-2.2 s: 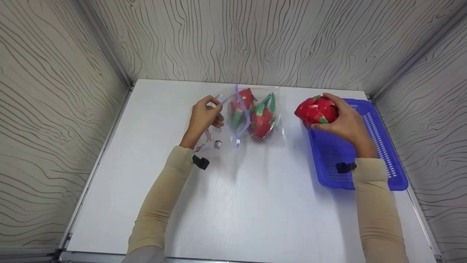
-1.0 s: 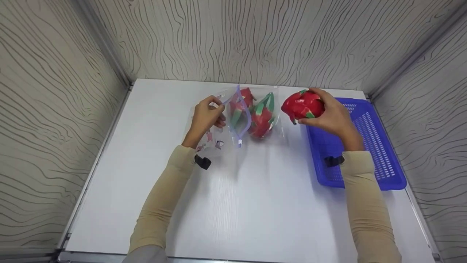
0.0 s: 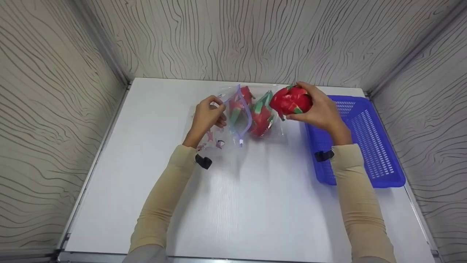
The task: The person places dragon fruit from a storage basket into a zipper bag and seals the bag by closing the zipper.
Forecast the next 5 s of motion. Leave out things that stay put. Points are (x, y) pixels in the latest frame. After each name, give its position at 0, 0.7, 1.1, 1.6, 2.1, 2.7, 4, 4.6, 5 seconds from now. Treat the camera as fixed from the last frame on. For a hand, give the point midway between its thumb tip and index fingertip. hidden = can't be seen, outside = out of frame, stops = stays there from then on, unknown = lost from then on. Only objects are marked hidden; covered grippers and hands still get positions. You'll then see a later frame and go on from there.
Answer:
red dragon fruit with green tips: (291, 102) (281, 101) (276, 102) (268, 103) (262, 105) (256, 109) (247, 117) (244, 119) (243, 121)
left hand: (230, 112) (230, 112) (231, 112) (231, 112) (231, 112) (232, 112) (238, 113) (241, 115) (242, 115)
right hand: (297, 107) (286, 107) (281, 108) (274, 109) (267, 111) (262, 115) (252, 123) (250, 127) (250, 128)

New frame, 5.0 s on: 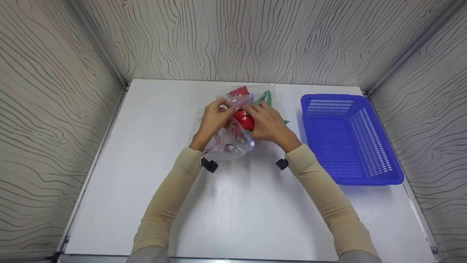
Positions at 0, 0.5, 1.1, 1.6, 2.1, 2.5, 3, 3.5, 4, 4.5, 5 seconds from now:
red dragon fruit with green tips: (242, 121) (238, 128) (229, 135) (225, 139) stops
left hand: (240, 115) (240, 115) (238, 113) (238, 114) (238, 115) (239, 117) (241, 117) (240, 106) (247, 105) (255, 112) (251, 113)
right hand: (248, 128) (247, 130) (249, 137) (254, 138) (253, 142) (249, 151) (247, 154) (250, 156) stops

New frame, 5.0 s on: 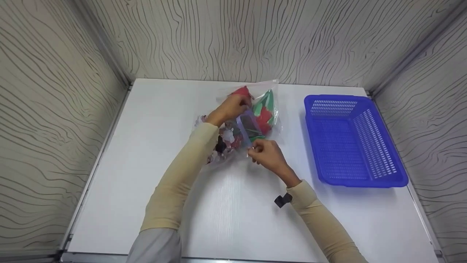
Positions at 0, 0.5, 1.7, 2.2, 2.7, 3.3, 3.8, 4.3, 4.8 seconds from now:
red dragon fruit with green tips: (228, 140) (226, 144) (246, 145) (243, 146) stops
patterned bag with purple zipper: (231, 136) (231, 139) (251, 132) (249, 133) (249, 133) stops
left hand: (253, 113) (244, 104) (213, 109) (215, 113) (241, 99) (296, 107) (297, 113) (294, 113) (283, 113)
right hand: (256, 157) (266, 147) (303, 115) (299, 118) stops

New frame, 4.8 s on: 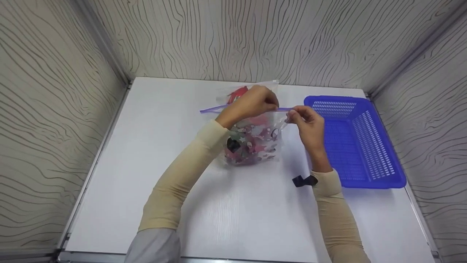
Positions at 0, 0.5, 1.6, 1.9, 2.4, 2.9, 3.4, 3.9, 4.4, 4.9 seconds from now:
left hand: (283, 113) (273, 114) (259, 114) (255, 113) (250, 113) (241, 112) (233, 111) (232, 119) (241, 152) (242, 150)
right hand: (297, 117) (299, 118) (309, 120) (312, 120) (313, 121) (315, 122) (315, 122) (316, 122) (316, 125) (286, 153)

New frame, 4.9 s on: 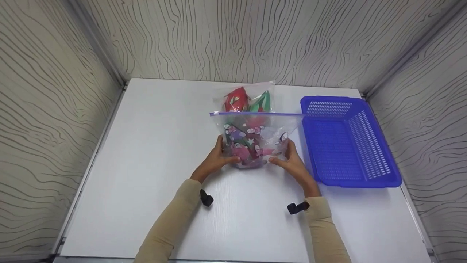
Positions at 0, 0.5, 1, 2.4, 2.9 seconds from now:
red dragon fruit with green tips: (247, 150) (247, 149) (241, 145) (205, 121) (196, 120)
patterned bag with purple zipper: (255, 138) (253, 134) (251, 130) (203, 103) (193, 106)
left hand: (239, 151) (240, 151) (236, 149) (195, 124) (187, 122)
right hand: (283, 153) (270, 158) (262, 156) (228, 127) (220, 127)

